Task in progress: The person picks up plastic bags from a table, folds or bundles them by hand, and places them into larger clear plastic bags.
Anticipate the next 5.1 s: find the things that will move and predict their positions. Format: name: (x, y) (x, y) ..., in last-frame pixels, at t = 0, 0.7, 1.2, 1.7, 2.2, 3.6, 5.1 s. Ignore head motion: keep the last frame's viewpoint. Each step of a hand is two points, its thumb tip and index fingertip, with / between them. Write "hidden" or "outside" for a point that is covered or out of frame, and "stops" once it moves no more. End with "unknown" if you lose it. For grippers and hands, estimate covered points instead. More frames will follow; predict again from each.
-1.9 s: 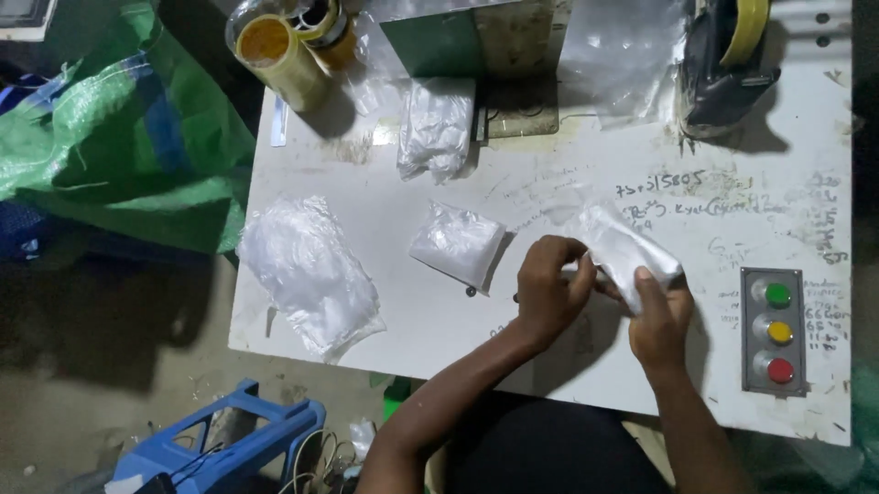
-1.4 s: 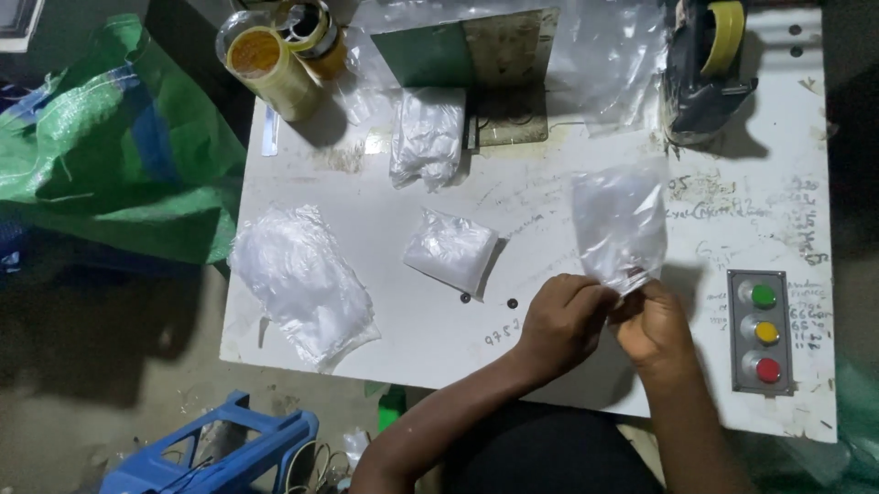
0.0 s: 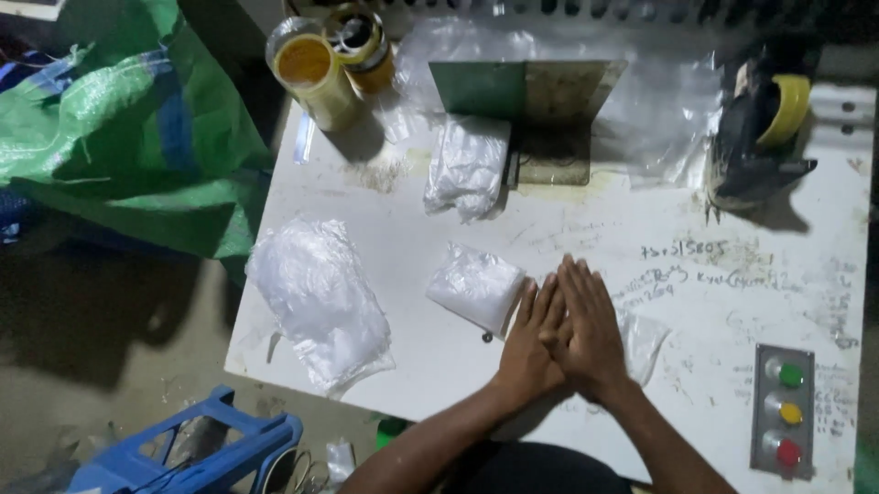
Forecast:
folded bundle of clear plastic bags: (625, 343) (614, 384) (573, 416) (567, 418) (565, 369) (606, 365) (558, 171)
left hand: (591, 350)/(586, 300) (581, 337)/(583, 339) (574, 380)/(575, 363) (565, 396)/(554, 383) (553, 368)/(545, 367) (545, 364)/(575, 339) (368, 178)/(382, 180)
right hand: (530, 346)/(558, 267) (613, 408)/(606, 390) (594, 377)/(591, 369) (583, 402)/(586, 414) (724, 246)/(721, 240) (603, 366)/(600, 354) (662, 187)/(677, 192)

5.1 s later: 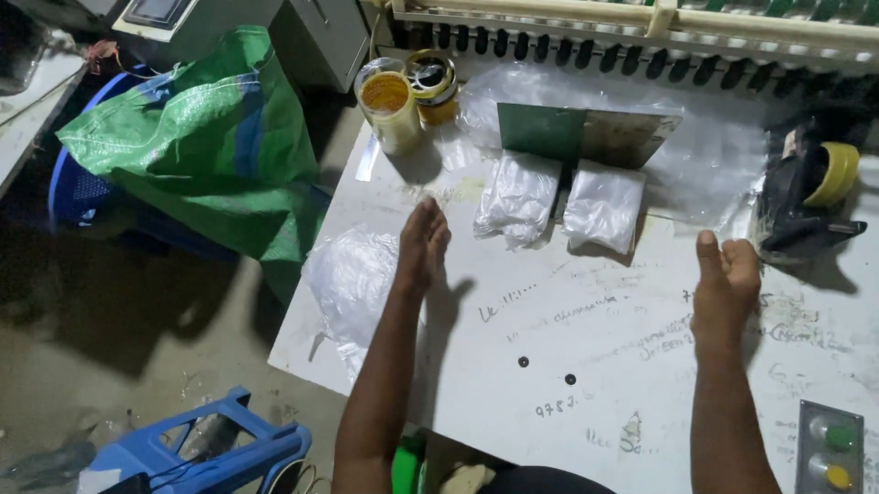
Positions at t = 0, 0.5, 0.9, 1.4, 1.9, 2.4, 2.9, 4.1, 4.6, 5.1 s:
bundle of clear plastic bags: hidden (509, 96) (456, 92) (550, 362) (583, 401) (575, 385) (571, 370) (590, 390) (719, 387) (609, 398)
bundle of clear plastic bags: hidden (705, 140) (723, 167) (714, 302) stops
clear plastic wrapper bag: hidden hidden hidden hidden hidden hidden hidden (374, 311) (548, 374) (557, 373)
left hand: (429, 200)/(439, 204) (505, 74)/(499, 85) (475, 110)/(451, 103) (531, 348)/(536, 324) (609, 410)/(571, 364) (555, 395)/(553, 386) (545, 363)/(530, 322) (389, 337)/(380, 338) (532, 343)/(541, 354) (540, 359)/(536, 360)
right hand: (709, 235)/(722, 241) (670, 149)/(755, 147) (714, 192)/(759, 174) (641, 392)/(644, 316) (577, 380)/(576, 367) (604, 402)/(601, 364) (551, 427)/(552, 371) (586, 392)/(592, 369) (719, 391)/(736, 368) (612, 433)/(608, 384)

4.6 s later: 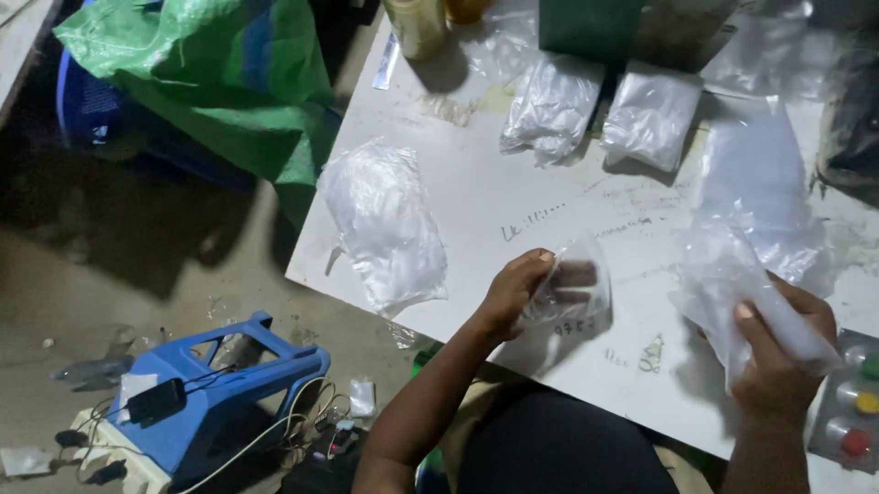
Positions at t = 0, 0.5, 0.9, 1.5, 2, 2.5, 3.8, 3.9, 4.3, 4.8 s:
bundle of clear plastic bags: (749, 302) (628, 314) (628, 320) (624, 307) (638, 275) (622, 240) (540, 237) (530, 224) (503, 227) (509, 226)
bundle of clear plastic bags: (755, 185) (755, 185) (755, 185) (755, 185) (755, 185) (755, 185) (755, 185) (755, 185) (734, 223) (673, 264)
clear plastic wrapper bag: (566, 288) (575, 288) (597, 290) (598, 286) (635, 258) (630, 240) hidden hidden hidden hidden
left hand: (552, 256)/(559, 268) (558, 274)/(553, 276) (564, 285)/(559, 286) (577, 294)/(566, 304) (596, 274)/(585, 270) (644, 303)/(640, 298) (524, 240)/(512, 204) (511, 230)/(494, 199) (569, 241)/(549, 201) (660, 281)/(642, 269)
right hand: (748, 306)/(769, 283) (626, 347)/(628, 300) (633, 345)/(631, 298) (635, 306)/(629, 302) (650, 290)/(646, 271) (647, 277)/(636, 266) (575, 236)/(566, 197) (712, 202)/(705, 171) (733, 218)/(767, 203) (679, 282)/(677, 265)

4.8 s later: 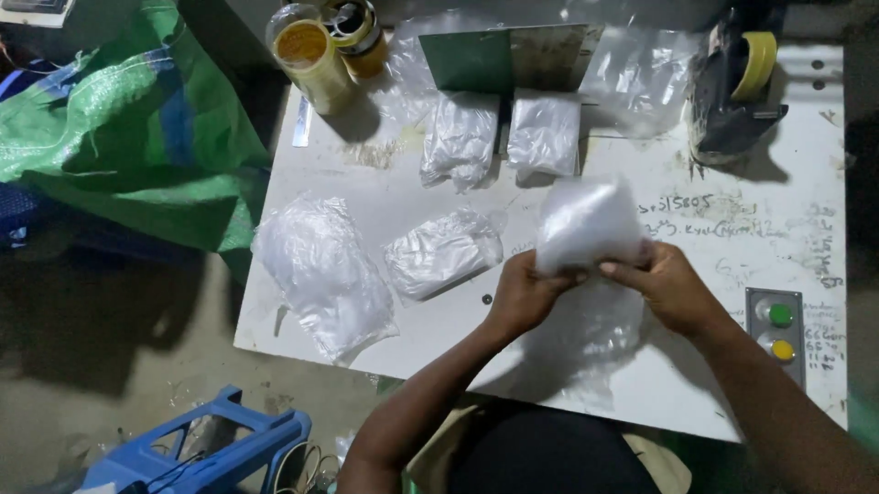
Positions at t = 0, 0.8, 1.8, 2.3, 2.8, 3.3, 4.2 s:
bundle of clear plastic bags: (591, 261) (569, 271) (562, 289) (584, 308) (658, 301) (664, 298) (581, 289)
clear plastic wrapper bag: hidden hidden hidden (353, 258) (587, 290) (594, 289) (572, 272)
left hand: (584, 278)/(568, 270) (559, 277)/(543, 265) (492, 291)/(465, 252) (376, 288)/(376, 284) (522, 251)/(580, 279) (574, 278)/(569, 286) (548, 297)/(568, 262)
right hand: (599, 276)/(596, 260) (544, 328)/(542, 282) (564, 299)/(580, 266) (592, 323)/(591, 293) (680, 319)/(680, 299) (680, 307)/(689, 279) (619, 332)/(578, 298)

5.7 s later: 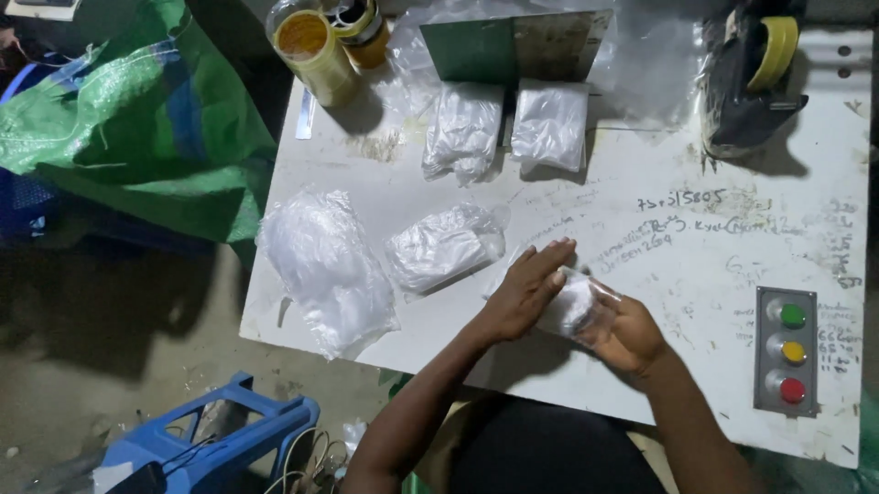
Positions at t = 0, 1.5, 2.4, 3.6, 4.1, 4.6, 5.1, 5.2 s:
bundle of clear plastic bags: (446, 247) (446, 247) (446, 247) (446, 247) (434, 242) (545, 330) (547, 356) (548, 362)
bundle of clear plastic bags: (566, 302) (570, 326) (564, 359) (617, 292) (630, 251) (642, 248) stops
left hand: (561, 275)/(575, 243) (546, 299)/(544, 284) (558, 335)/(552, 331) (607, 302)/(606, 301) (472, 260)/(463, 252) (505, 302)/(501, 283) (531, 318)/(525, 291) (542, 340)/(530, 324)
right hand: (590, 280)/(567, 275) (601, 306)/(604, 292) (580, 339)/(590, 347) (612, 289)/(625, 317) (655, 267)/(677, 247) (581, 339)/(586, 310) (565, 317)/(554, 290) (555, 336)/(552, 318)

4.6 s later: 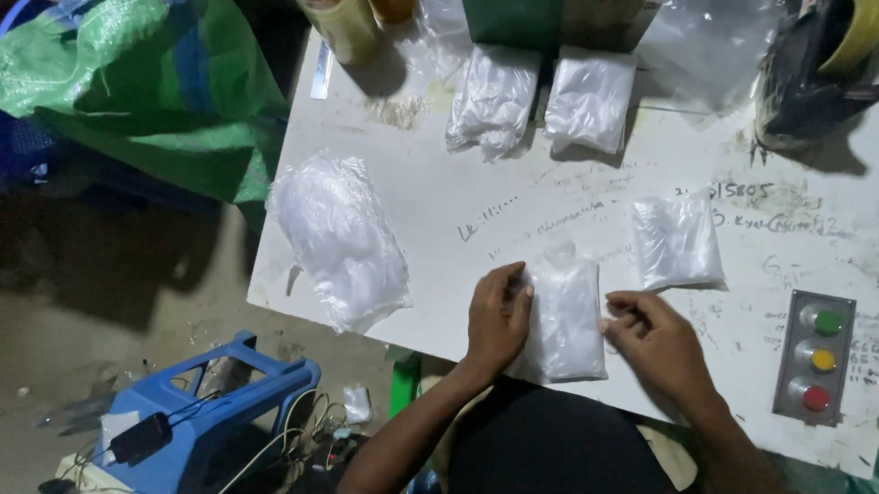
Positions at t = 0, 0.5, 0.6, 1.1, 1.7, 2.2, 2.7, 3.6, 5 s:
bundle of clear plastic bags: (564, 318) (564, 345) (564, 351) (569, 356) (537, 263) (582, 273) (586, 299) (533, 154) (517, 81)
bundle of clear plastic bags: (677, 242) (677, 242) (677, 242) (677, 242) (677, 242) (677, 242) (677, 242) (628, 187) (584, 95)
loose stack of clear plastic bags: hidden hidden hidden hidden hidden hidden hidden (707, 14) (694, 116)
left hand: (526, 287)/(523, 268) (552, 305)/(546, 277) (562, 329)/(549, 311) (558, 337)/(552, 327) (532, 286)/(528, 279) (600, 297)/(595, 305) (582, 286)/(581, 288) (511, 141)/(489, 145) (403, 36)/(378, 40)
right hand: (601, 330)/(608, 301) (588, 307)/(577, 277) (575, 326)/(572, 307) (574, 345)/(593, 345) outside/(850, 81) (738, 214)/(735, 222) (595, 305)/(611, 324) (648, 175)/(656, 184) (714, 151)/(711, 125)

